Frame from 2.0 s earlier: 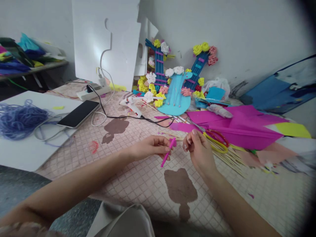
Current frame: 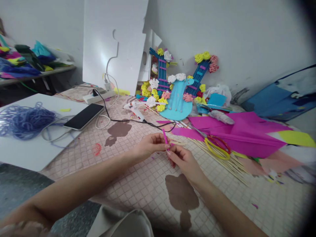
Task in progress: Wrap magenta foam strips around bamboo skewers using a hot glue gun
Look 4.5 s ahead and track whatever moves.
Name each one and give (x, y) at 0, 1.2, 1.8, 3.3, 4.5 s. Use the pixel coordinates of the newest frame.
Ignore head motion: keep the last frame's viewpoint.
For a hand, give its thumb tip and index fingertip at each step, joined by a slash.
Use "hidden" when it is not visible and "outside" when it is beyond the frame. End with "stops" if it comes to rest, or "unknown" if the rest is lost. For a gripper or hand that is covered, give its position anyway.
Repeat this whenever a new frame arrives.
magenta foam-wrapped stick: (166, 142) (168, 139) (162, 120) (157, 121) (161, 121)
left hand: (171, 147)/(169, 144) (169, 140)/(166, 139) (171, 145)/(169, 145) (164, 150)/(168, 150) (157, 140)/(160, 141)
right hand: (168, 151)/(171, 158) (174, 144)/(173, 145) (164, 117)/(162, 120) (160, 118)/(159, 120) (184, 140)/(183, 142)

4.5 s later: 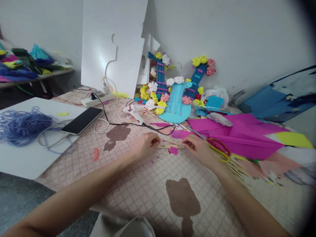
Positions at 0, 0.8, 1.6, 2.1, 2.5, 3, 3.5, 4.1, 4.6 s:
red and yellow handled scissors: (212, 144) (210, 143) (212, 143) (224, 151) (227, 159) (230, 162) stops
long magenta foam strip: (182, 134) (182, 134) (182, 134) (182, 134) (182, 134) (182, 134) (182, 134) (182, 134) (193, 137)
right hand: (183, 143)/(183, 145) (206, 137)/(204, 138) (208, 146)/(215, 144) (220, 154)/(221, 148) (225, 155)/(223, 150) (230, 138)/(225, 136) (237, 136)/(236, 128) (218, 137)/(213, 133) (211, 138)/(208, 137)

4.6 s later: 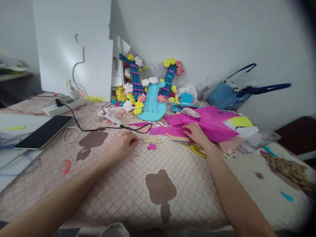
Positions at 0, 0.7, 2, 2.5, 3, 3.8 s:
long magenta foam strip: (170, 132) (168, 148) (167, 166) stops
left hand: (136, 142)/(138, 143) (147, 148)/(142, 126) (147, 147)/(146, 148) (180, 151)/(176, 153) (159, 141)/(159, 142) (137, 144)/(137, 144)
right hand: (185, 131)/(182, 130) (180, 141)/(180, 143) (149, 157)/(141, 149) (81, 221)/(54, 224) (152, 148)/(146, 146) (163, 139)/(162, 141)

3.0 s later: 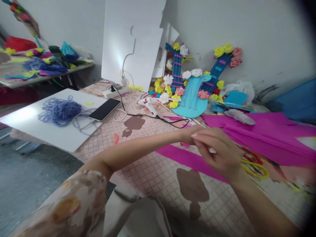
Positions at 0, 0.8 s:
left hand: (195, 138)/(194, 140) (170, 136)/(170, 136)
right hand: (195, 143)/(191, 140) (201, 138)/(198, 139)

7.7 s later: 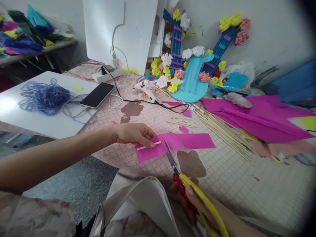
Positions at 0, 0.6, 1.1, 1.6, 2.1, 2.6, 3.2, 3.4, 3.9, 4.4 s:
red and yellow handled scissors: (179, 177) (180, 177) (179, 176) (179, 173) (178, 173) (178, 170) (178, 169) (179, 169) (202, 135) (194, 131)
small magenta foam rectangle: hidden hidden hidden hidden hidden hidden hidden (153, 151) (150, 144) (152, 142)
short bamboo stick: (149, 146) (149, 146) (150, 146) (151, 147) (150, 146) (150, 147) (150, 148) (151, 147) (148, 140) (150, 138)
left hand: (159, 149)/(161, 149) (159, 149)/(161, 149) (160, 149)/(160, 149) (161, 151)/(160, 152) (160, 149)/(160, 150) (160, 152)/(161, 152) (160, 151)/(161, 151) (160, 151)/(161, 150) (156, 144)/(157, 143) (159, 141)/(159, 142)
right hand: (182, 185)/(175, 193) (183, 182)/(177, 195) (182, 188)/(179, 199) (181, 179)/(173, 191) (182, 181)/(171, 187) (182, 177)/(171, 185) (181, 174)/(173, 186) (180, 176)/(174, 185) (200, 139)/(202, 133) (196, 135)/(195, 129)

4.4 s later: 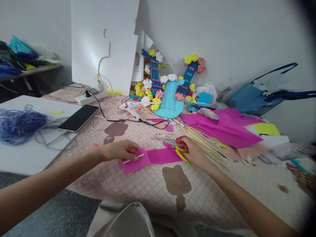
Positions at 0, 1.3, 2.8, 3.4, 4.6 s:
red and yellow handled scissors: (177, 145) (195, 134) stops
long magenta foam strip: (164, 155) (186, 135) (175, 134) stops
small magenta foam rectangle: (136, 162) (156, 151) (138, 155) (132, 153) (126, 155)
short bamboo stick: (133, 159) (157, 148) (140, 150) (134, 150) (126, 153)
white hot glue gun: (130, 110) (130, 110) (130, 110) (129, 108) (157, 135)
left hand: (142, 161)/(143, 161) (163, 150)/(160, 149) (133, 148)/(139, 147) (130, 145)/(135, 149) (119, 157)/(123, 160)
right hand: (179, 149)/(178, 143) (197, 135)/(197, 130) (156, 141)/(154, 142) (127, 114)/(129, 113) (157, 145)/(157, 143)

